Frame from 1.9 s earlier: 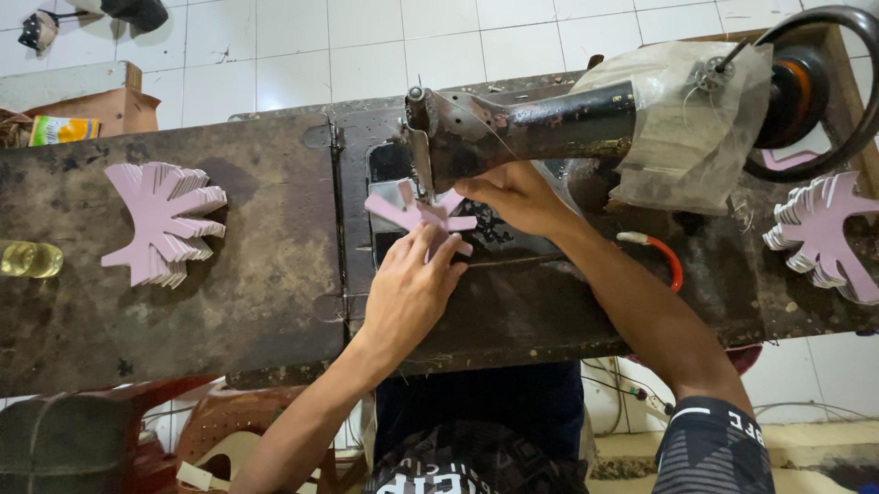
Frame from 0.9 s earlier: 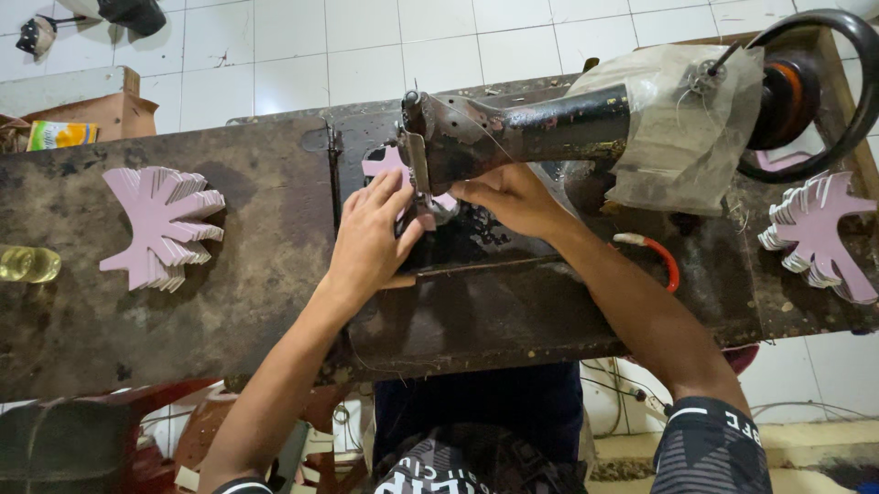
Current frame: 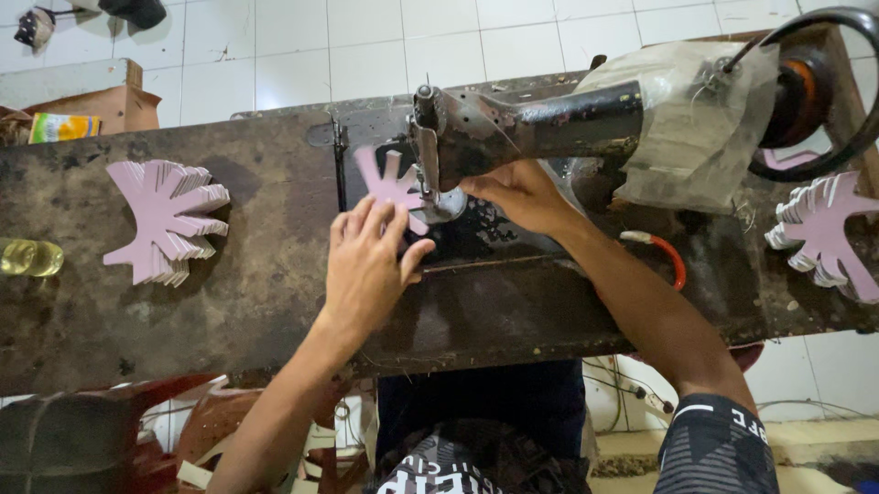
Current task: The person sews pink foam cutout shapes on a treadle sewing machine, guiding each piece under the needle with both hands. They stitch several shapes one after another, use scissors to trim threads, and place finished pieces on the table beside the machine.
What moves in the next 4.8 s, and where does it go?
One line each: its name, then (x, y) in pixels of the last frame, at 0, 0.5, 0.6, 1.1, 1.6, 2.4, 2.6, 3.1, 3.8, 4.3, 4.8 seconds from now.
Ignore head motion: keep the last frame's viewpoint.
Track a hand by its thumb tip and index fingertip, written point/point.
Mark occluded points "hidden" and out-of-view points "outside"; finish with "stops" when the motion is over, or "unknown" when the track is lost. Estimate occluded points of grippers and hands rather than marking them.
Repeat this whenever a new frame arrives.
pink fan-shaped foam cutout: (393, 195) (424, 236) (428, 237) (428, 228) (421, 211) (418, 194) (418, 189) (407, 172) (436, 232) (436, 223) (442, 214)
left hand: (432, 246)/(403, 208) (463, 271)/(455, 243) (461, 269)/(459, 239) (467, 266)/(464, 232) (477, 265)/(452, 240) (434, 216)/(418, 185) (434, 214)/(421, 179) (425, 213)/(415, 179) (483, 280)/(445, 235) (431, 257)/(434, 234) (427, 255)/(436, 226)
right hand: (469, 186)/(477, 202) (470, 187)/(464, 194) (469, 187)/(470, 200) (465, 186)/(502, 208) (465, 185)/(501, 208) (464, 185)/(486, 209) (464, 186)/(474, 205) (465, 186)/(497, 210) (466, 184)/(476, 195) (465, 186)/(504, 208) (464, 187)/(495, 208)

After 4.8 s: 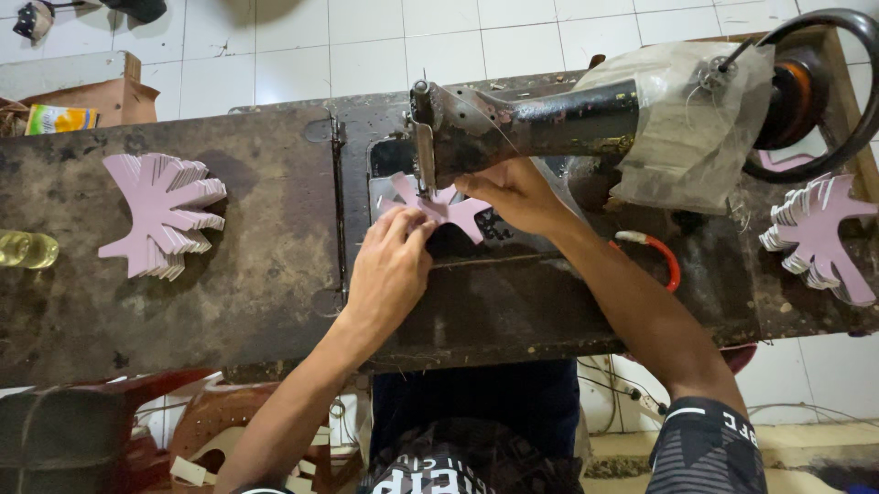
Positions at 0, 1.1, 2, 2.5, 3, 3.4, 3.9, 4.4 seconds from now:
pink fan-shaped foam cutout: (438, 211) (422, 201) (427, 188) stops
left hand: (422, 252)/(431, 223) (434, 215)/(436, 165) (420, 217)/(409, 175) stops
right hand: (460, 185)/(491, 206) (458, 182)/(461, 194) (454, 182)/(457, 185) (437, 206)/(452, 201) stops

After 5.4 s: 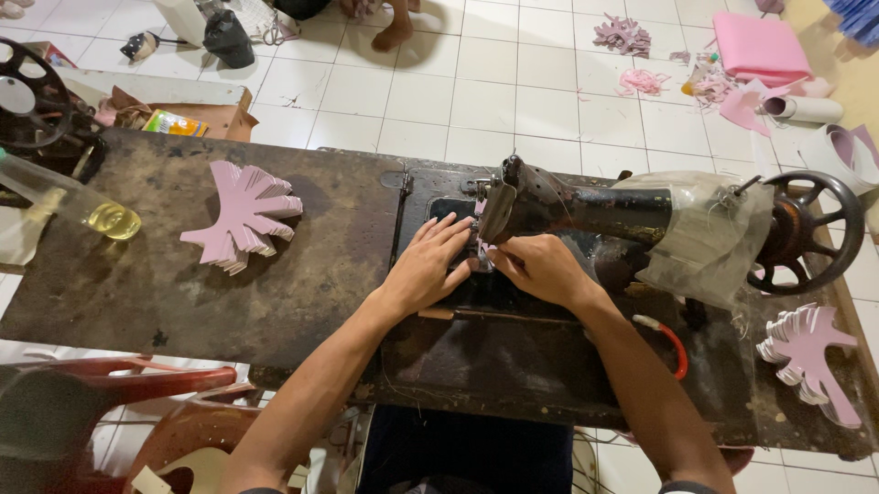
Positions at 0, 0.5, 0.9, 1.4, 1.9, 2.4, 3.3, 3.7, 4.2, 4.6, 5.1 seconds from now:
right hand: (492, 257)/(500, 253) (504, 253)/(502, 254) (504, 251)/(501, 253) (505, 247)/(507, 259) (505, 246)/(507, 260) (503, 246)/(508, 262) (504, 246)/(506, 259) (514, 236)/(510, 254) (522, 226)/(514, 225) (513, 230)/(517, 243) (511, 238)/(532, 260)

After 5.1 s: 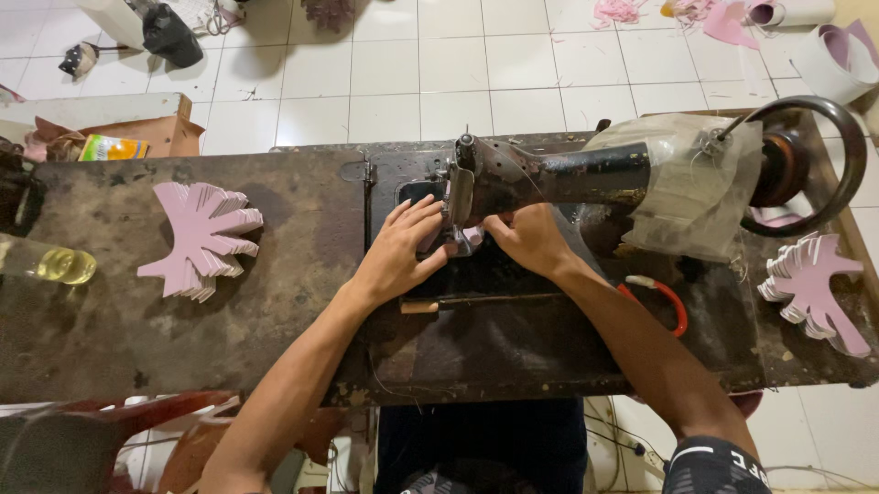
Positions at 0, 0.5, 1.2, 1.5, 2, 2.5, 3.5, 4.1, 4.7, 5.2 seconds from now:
pink fan-shaped foam cutout: (460, 235) (459, 236) (458, 232) (458, 230) (422, 205) (444, 256) (457, 246) (446, 235) stops
left hand: (448, 249)/(448, 208) (449, 249)/(447, 208) (453, 248)/(445, 209) (454, 245)/(451, 208) (448, 263)/(430, 216) (487, 312)/(447, 262) (458, 290)/(455, 259) (426, 267)/(430, 247) (452, 253)/(442, 211) (454, 253)/(448, 218)
right hand: (486, 217)/(512, 236) (484, 218)/(478, 208) (490, 214)/(513, 237) (488, 217)/(494, 223) (490, 223)/(488, 225) (492, 227)/(484, 222) (490, 227)/(480, 223) (487, 227)/(484, 231) (484, 224)/(483, 231) (486, 224)/(478, 226)

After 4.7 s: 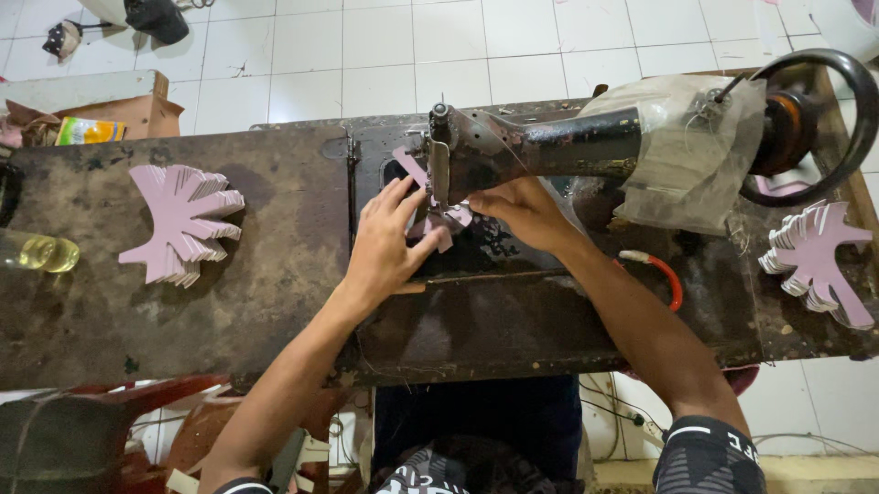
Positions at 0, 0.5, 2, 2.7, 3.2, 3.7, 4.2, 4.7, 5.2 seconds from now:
pink fan-shaped foam cutout: (430, 209) (433, 213) (421, 245) (438, 250) (413, 217) (399, 192) (399, 172) (397, 169) (363, 187)
left hand: (436, 231)/(424, 188) (439, 232)/(433, 195) (488, 299)/(440, 265) (448, 263)/(434, 242) (419, 245)/(421, 222) (436, 229)/(425, 200) (434, 224)/(424, 196) (404, 241)/(393, 198) (324, 220)/(319, 203)
right hand: (469, 200)/(470, 207) (471, 201)/(464, 202) (470, 200)/(470, 212) (470, 202)/(495, 222) (472, 202)/(478, 217) (472, 201)/(487, 222) (670, 179)/(654, 164) (822, 119)/(843, 86) (402, 337)/(405, 320)

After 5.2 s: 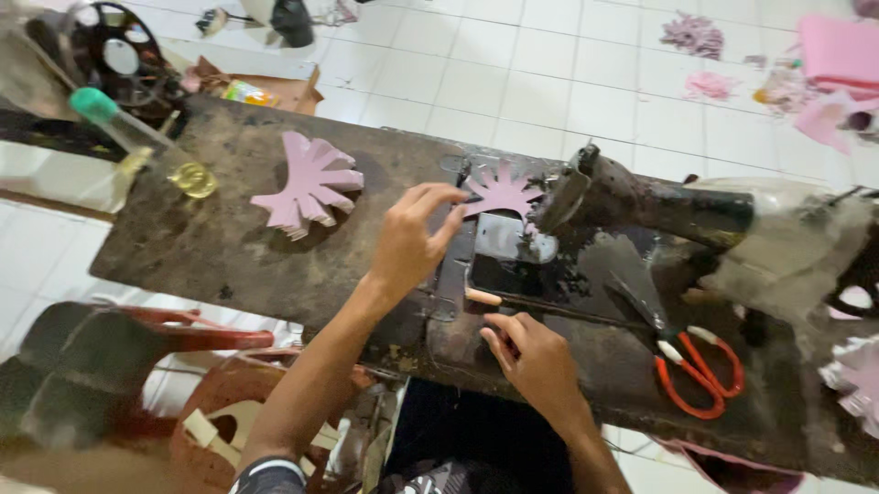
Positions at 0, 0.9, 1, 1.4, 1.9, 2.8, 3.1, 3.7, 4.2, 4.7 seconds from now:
pink fan-shaped foam cutout: (501, 193) (524, 196) (525, 196) (515, 189) (515, 189) (515, 189) (515, 189) (515, 189) (515, 189) (541, 165)
pink fan-shaped foam cutout: (302, 184) (302, 184) (302, 184) (302, 184) (307, 171) (529, 294) (530, 293) (536, 284) stops
red-handled scissors: (670, 344) (670, 344) (670, 344) (670, 344) (670, 344) (670, 344) (670, 344) (670, 344) (663, 338) (599, 288)
left hand: (460, 211)/(459, 197) (535, 183)/(532, 175) (533, 184)/(532, 178) (514, 180)/(503, 163) (311, 168)/(278, 154) (529, 289)/(534, 258) (532, 288)/(537, 254) (531, 284)/(539, 253) (519, 225)/(507, 199) (552, 131)/(536, 130)
right hand: (483, 334)/(489, 320) (497, 329)/(503, 314) (499, 329)/(504, 313) (500, 329)/(504, 313) (496, 334)/(500, 316) (580, 202)/(613, 142) (581, 213)/(600, 161) (584, 244)/(591, 236) (688, 370)/(703, 321) (591, 300)/(620, 273)

